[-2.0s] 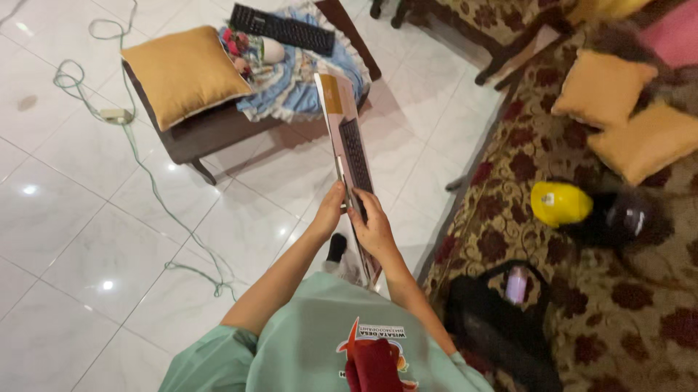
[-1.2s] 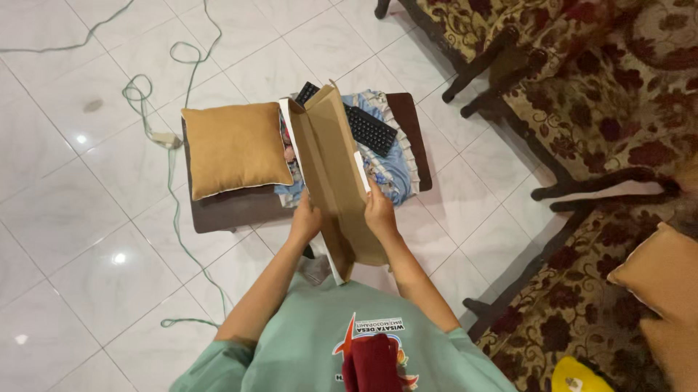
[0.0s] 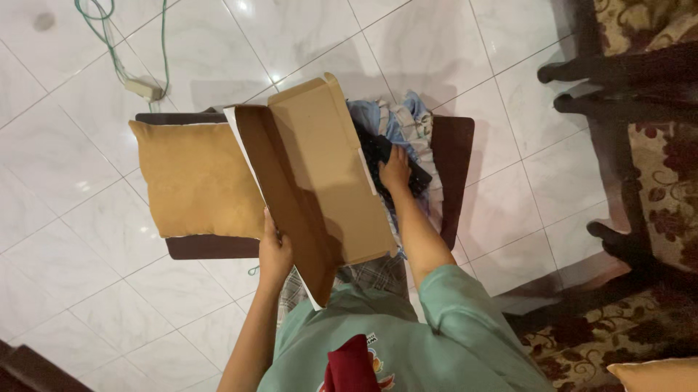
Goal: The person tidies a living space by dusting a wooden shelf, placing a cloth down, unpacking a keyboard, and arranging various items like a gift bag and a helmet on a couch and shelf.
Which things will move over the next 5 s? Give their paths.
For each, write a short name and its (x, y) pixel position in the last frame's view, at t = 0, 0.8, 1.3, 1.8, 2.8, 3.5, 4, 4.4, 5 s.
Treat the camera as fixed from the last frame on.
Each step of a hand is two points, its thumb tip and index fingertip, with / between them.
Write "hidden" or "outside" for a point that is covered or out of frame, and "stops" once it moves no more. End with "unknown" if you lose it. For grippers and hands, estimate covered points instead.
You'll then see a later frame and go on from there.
white cardboard keyboard box: (316, 185) (278, 184) (269, 220) (267, 265) (240, 309) (205, 329) (217, 349) (184, 368) outside
black wired keyboard: (382, 158) (367, 172) (374, 213) (230, 326) (215, 324) (182, 346) (201, 361) (180, 377) outside
left hand: (282, 235)/(265, 205) (252, 240)/(242, 217) (243, 268)/(229, 242) (236, 296)/(227, 270) (210, 350)/(201, 326) (200, 352)/(176, 335) (216, 371)/(188, 353) (191, 388)/(160, 377) outside
right hand: (378, 161)/(394, 142) (375, 185)/(385, 173) (401, 245)/(417, 234) (276, 339)/(282, 309) (251, 305)/(248, 278) outside/(76, 366) (114, 294)/(81, 288) outside outside

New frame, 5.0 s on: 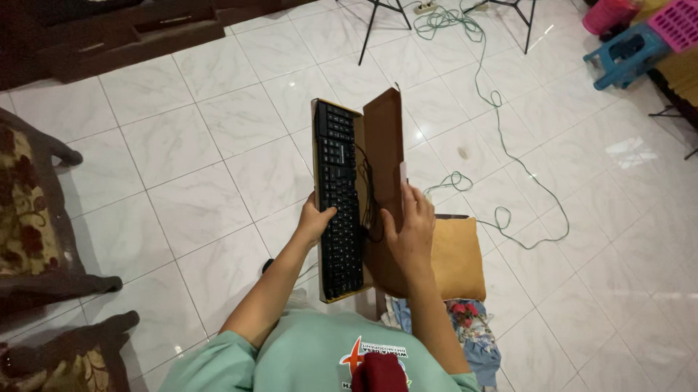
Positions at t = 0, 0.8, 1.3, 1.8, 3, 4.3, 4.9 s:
white cardboard keyboard box: (365, 196) (145, 47) outside outside outside outside outside
left hand: (335, 209)/(329, 190) (169, 104)/(191, 99) (78, 21)/(86, 22) outside outside outside outside
right hand: (381, 213)/(395, 188) (203, 139)/(191, 106) (149, 42)/(142, 37) outside outside outside outside

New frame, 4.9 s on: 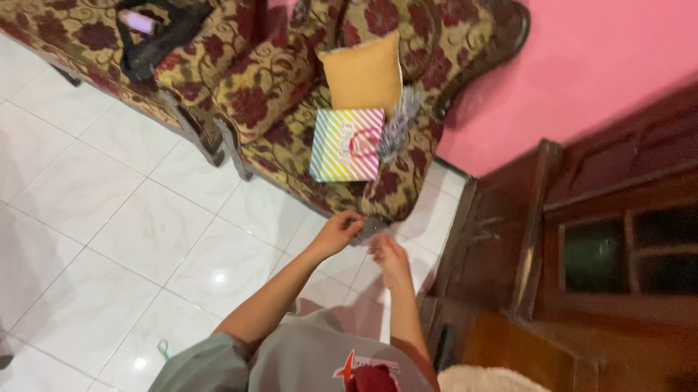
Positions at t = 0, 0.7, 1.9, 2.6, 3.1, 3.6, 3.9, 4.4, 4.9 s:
striped ENJOY gift bag: (347, 145) (347, 148) (418, 176) outside outside outside outside outside outside
left hand: (361, 225)/(361, 222) (308, 135)/(311, 136) (388, 120)/(395, 113) (535, 348)/(540, 341) outside outside outside outside (562, 362)/(566, 322)
right hand: (387, 238)/(380, 237) (360, 175)/(359, 176) (435, 244)/(434, 237) outside outside outside outside outside outside

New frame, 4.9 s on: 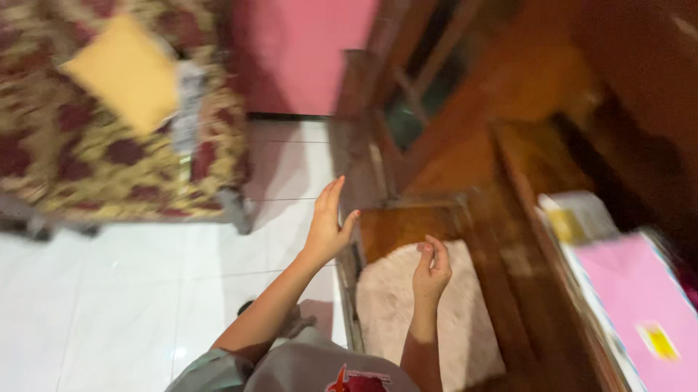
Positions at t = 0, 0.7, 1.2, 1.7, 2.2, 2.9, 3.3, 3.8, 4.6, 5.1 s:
left hand: (357, 214)/(341, 180) (7, 207)/outside outside outside outside outside outside outside outside outside
right hand: (431, 247)/(432, 240) (93, 193)/(88, 186) outside outside outside outside outside outside outside outside

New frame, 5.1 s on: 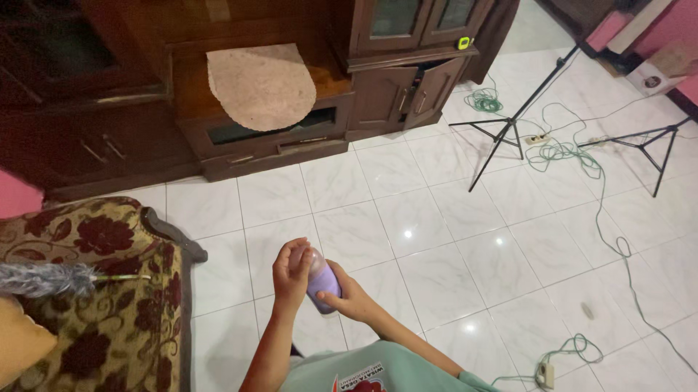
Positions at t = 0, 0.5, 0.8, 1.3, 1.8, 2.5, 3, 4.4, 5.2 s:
purple bottle with pink cap: (320, 281) (318, 153) (341, 122) (365, 45) outside outside outside hidden hidden
left hand: (310, 250)/(307, 241) (318, 123)/(319, 123) (344, 90)/(346, 88) (362, 44)/(356, 33) (351, 12)/(346, 2) outside outside (349, 219)/(342, 240) outside
right hand: (317, 295)/(318, 262) (317, 152)/(318, 142) (341, 118)/(341, 114) (367, 44)/(364, 45) (354, 2)/outside outside outside (299, 210)/(296, 218) outside

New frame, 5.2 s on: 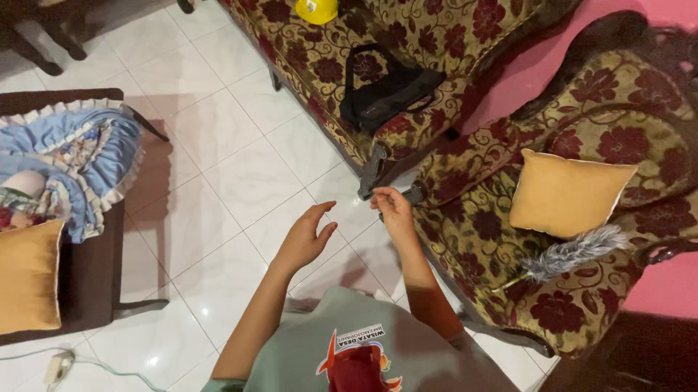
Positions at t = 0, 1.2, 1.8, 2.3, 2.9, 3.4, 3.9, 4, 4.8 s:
black shoulder bag: (390, 98) (398, 94) (398, 91) (411, 52) (416, 49) (401, 81) (398, 93) (397, 97) (400, 83)
left hand: (335, 224)/(334, 203) (333, 82)/(334, 80) (373, 90)/(375, 97) (414, 61)/(415, 66) (414, 81)/(430, 79) (411, 100)/(415, 104) (378, 88)/(375, 90) (374, 87)/(365, 90) (379, 73)/(371, 87)
right hand: (380, 198)/(375, 194) (341, 104)/(344, 104) (364, 107)/(362, 111) (447, 52)/(428, 53) (421, 72)/(435, 80) (413, 82)/(427, 98) (405, 102)/(424, 101) (403, 106)/(421, 106) (402, 81)/(409, 91)

